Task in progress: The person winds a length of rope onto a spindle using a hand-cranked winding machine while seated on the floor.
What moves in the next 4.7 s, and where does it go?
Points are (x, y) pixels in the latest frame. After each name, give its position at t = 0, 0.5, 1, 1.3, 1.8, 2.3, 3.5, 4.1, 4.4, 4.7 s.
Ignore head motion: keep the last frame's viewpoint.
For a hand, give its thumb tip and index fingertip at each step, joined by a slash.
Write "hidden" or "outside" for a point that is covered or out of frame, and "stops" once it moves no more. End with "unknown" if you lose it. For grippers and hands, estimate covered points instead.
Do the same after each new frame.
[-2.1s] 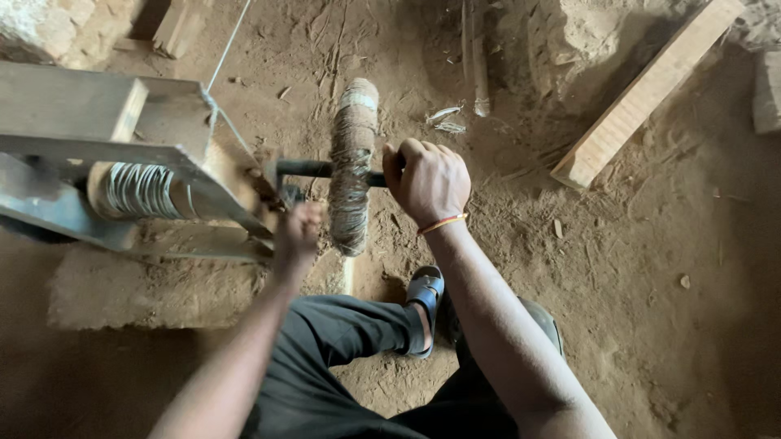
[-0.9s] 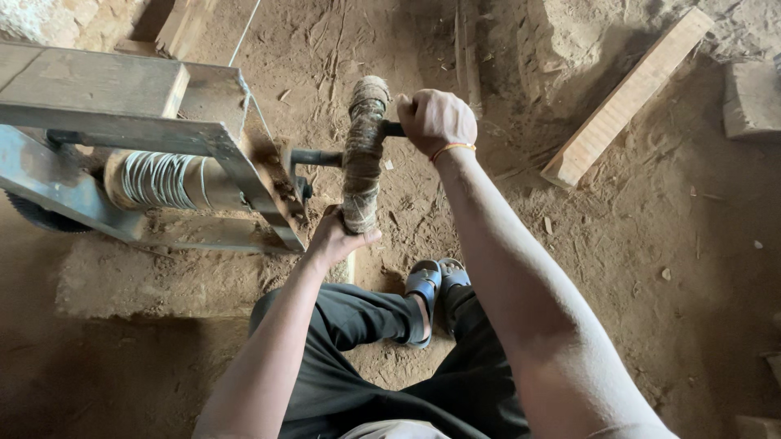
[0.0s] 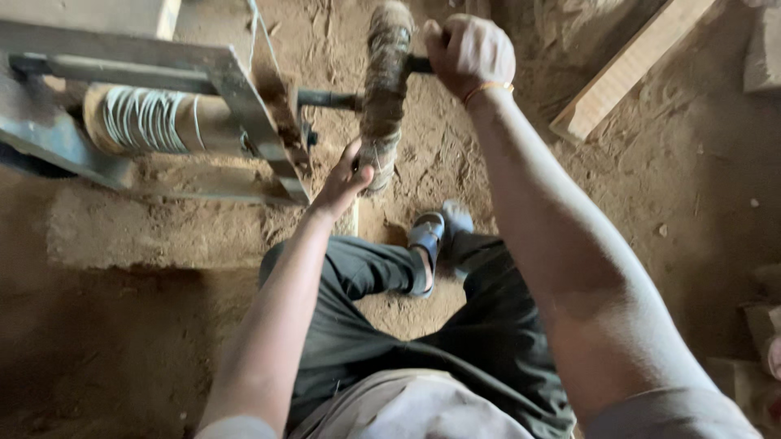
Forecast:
rope-wrapped crank wheel with handle: (384, 98) (388, 99) (378, 101) (375, 99) (377, 107) (378, 112) (382, 114) stops
left hand: (368, 179)/(370, 139) (377, 162)/(380, 147) (367, 163)/(376, 161) (371, 183)/(373, 162) (374, 177)/(374, 166) (389, 208)/(376, 171) (382, 196)/(383, 181) (383, 207)/(377, 172) (390, 203)/(385, 181) (393, 195)/(387, 190)
right hand: (431, 25)/(448, 44) (430, 23)/(448, 44) (421, 5)/(441, 31) (422, 4)/(439, 30) (421, 3)/(439, 25) (423, 3)/(442, 26) stops

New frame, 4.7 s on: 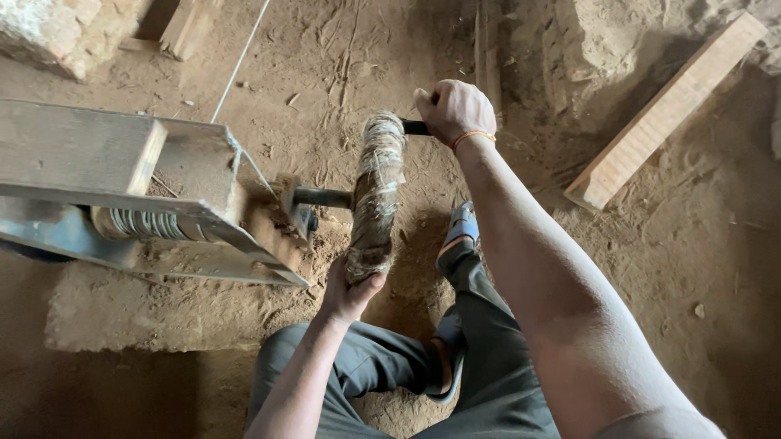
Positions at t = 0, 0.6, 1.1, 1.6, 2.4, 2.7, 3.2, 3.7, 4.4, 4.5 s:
left hand: (381, 279)/(378, 267) (385, 258)/(382, 260) (371, 285)/(370, 255) (377, 263)/(371, 250) (376, 252)/(377, 245) (380, 299)/(355, 234) (392, 294)/(374, 248) (401, 265)/(387, 253) (403, 241)/(333, 187) (419, 221)/(345, 158)
right hand: (416, 93)/(431, 107) (416, 101)/(430, 115) (412, 100)/(427, 115) (409, 105)/(424, 120) (405, 115)/(428, 135) (408, 116)/(433, 136) (408, 124)/(427, 143) (404, 139)/(424, 161) stops

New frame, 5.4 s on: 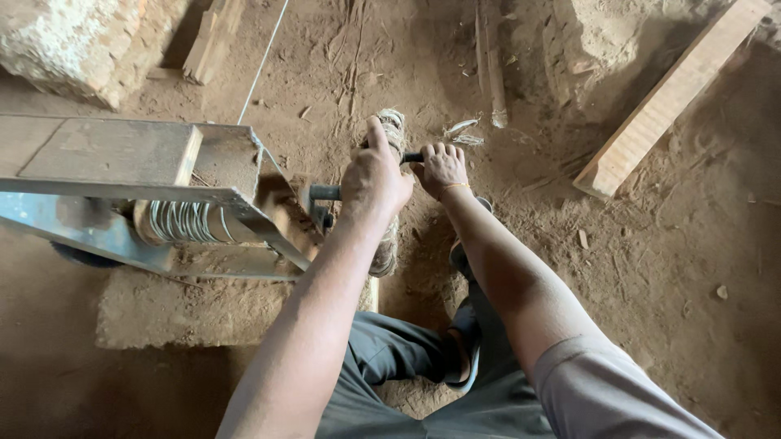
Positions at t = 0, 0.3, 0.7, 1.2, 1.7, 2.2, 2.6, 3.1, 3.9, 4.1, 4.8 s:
left hand: (402, 176)/(363, 115) (393, 167)/(364, 116) (390, 153)/(367, 116) (393, 152)/(368, 117) (391, 150)/(367, 114) (390, 141)/(369, 113) (393, 144)/(382, 132) (396, 140)/(379, 128) (394, 195)/(369, 135) (376, 180)/(365, 124) (385, 158)/(370, 111)
right hand: (413, 166)/(425, 154) (409, 174)/(422, 162) (407, 182)/(420, 173) (406, 183)/(421, 173) (405, 189)/(419, 178) (403, 197)/(416, 187) (404, 200)/(417, 195) (404, 201)/(415, 196) (402, 199)/(414, 192) (402, 203)/(413, 194) (399, 219)/(414, 216)

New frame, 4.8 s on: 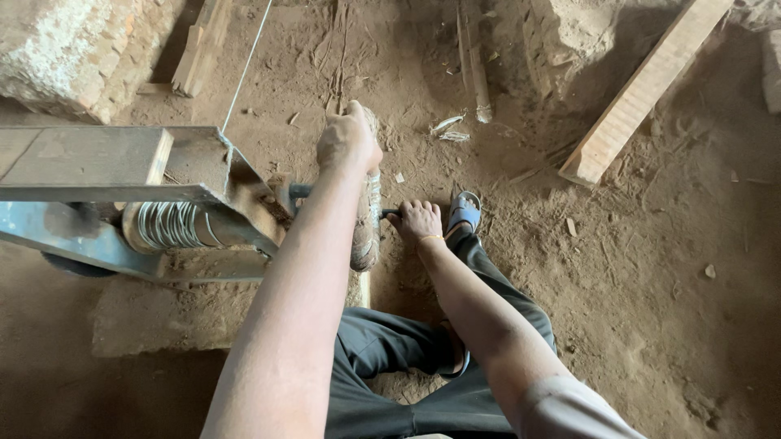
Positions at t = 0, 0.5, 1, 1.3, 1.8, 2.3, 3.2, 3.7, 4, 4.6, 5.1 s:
left hand: (365, 156)/(349, 112) (364, 141)/(349, 110) (365, 138)/(347, 109) (374, 184)/(342, 124) (363, 175)/(337, 121) (361, 162)/(336, 107) (365, 138)/(346, 113) (362, 135)/(348, 115) (358, 133)/(345, 121) (380, 136)/(341, 84) (357, 162)/(343, 106)
right hand: (387, 217)/(402, 214) (388, 222)/(402, 219) (387, 222)/(402, 219) (386, 223)/(401, 218) (388, 225)/(402, 219) (389, 230)/(403, 224) (390, 244)/(402, 236) (386, 248)/(398, 238) (384, 251)/(399, 246) (384, 251)/(401, 255) (385, 255)/(402, 252)

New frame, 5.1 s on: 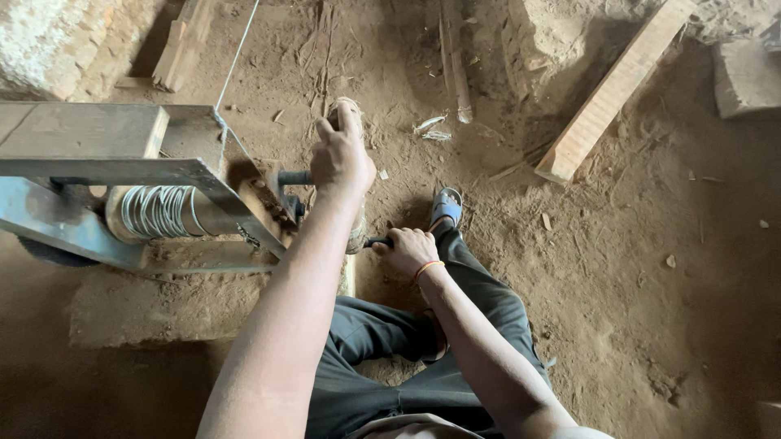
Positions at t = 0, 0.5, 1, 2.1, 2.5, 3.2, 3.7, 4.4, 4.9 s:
rope-wrapped crank wheel with handle: (349, 177) (352, 175) (347, 173) (354, 172) (367, 180) hidden hidden (354, 184) (367, 183)
left hand: (347, 154)/(335, 100) (359, 139)/(342, 104) (347, 133)/(336, 102) (356, 129)/(349, 123) (374, 122)/(364, 120) (384, 113)/(372, 119) (387, 107)/(373, 120) (351, 266)/(350, 224) (389, 263)/(365, 222)
right hand: (373, 247)/(389, 244) (373, 247)/(390, 246) (374, 250)/(386, 238) (403, 234)/(400, 224) (438, 206)/(429, 205) (423, 206)/(433, 195) (340, 203)/(376, 139) (346, 191)/(374, 127) (344, 187)/(374, 121)

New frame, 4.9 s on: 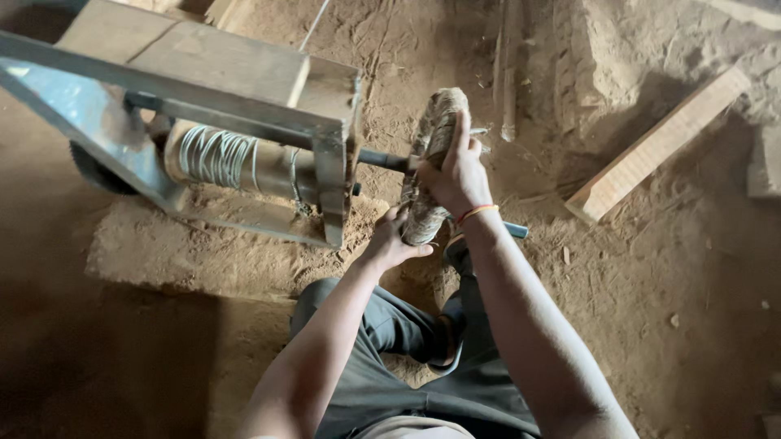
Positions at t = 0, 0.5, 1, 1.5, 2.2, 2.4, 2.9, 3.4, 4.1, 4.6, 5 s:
rope-wrapped crank wheel with handle: (434, 168) (432, 167) (433, 168) (429, 165) (424, 165) (422, 171) (421, 168) stops
left hand: (429, 252)/(410, 208) (440, 242)/(422, 219) (415, 239)/(411, 197) (409, 213)/(400, 188) (404, 221)/(410, 193) (403, 215)/(408, 199) (401, 224)/(405, 189) (403, 221)/(404, 192) (404, 204)/(408, 200) (395, 199)/(397, 194) (276, 281)/(275, 285)
right hand: (422, 166)/(471, 108) (431, 140)/(463, 92) (434, 134)/(463, 91) (426, 122)/(454, 83) (419, 113)/(440, 93) (416, 115)/(421, 99) (413, 105)/(421, 117) (424, 82)/(443, 95) (464, 110)/(480, 124) (461, 100)/(477, 114) (460, 98)/(475, 113)

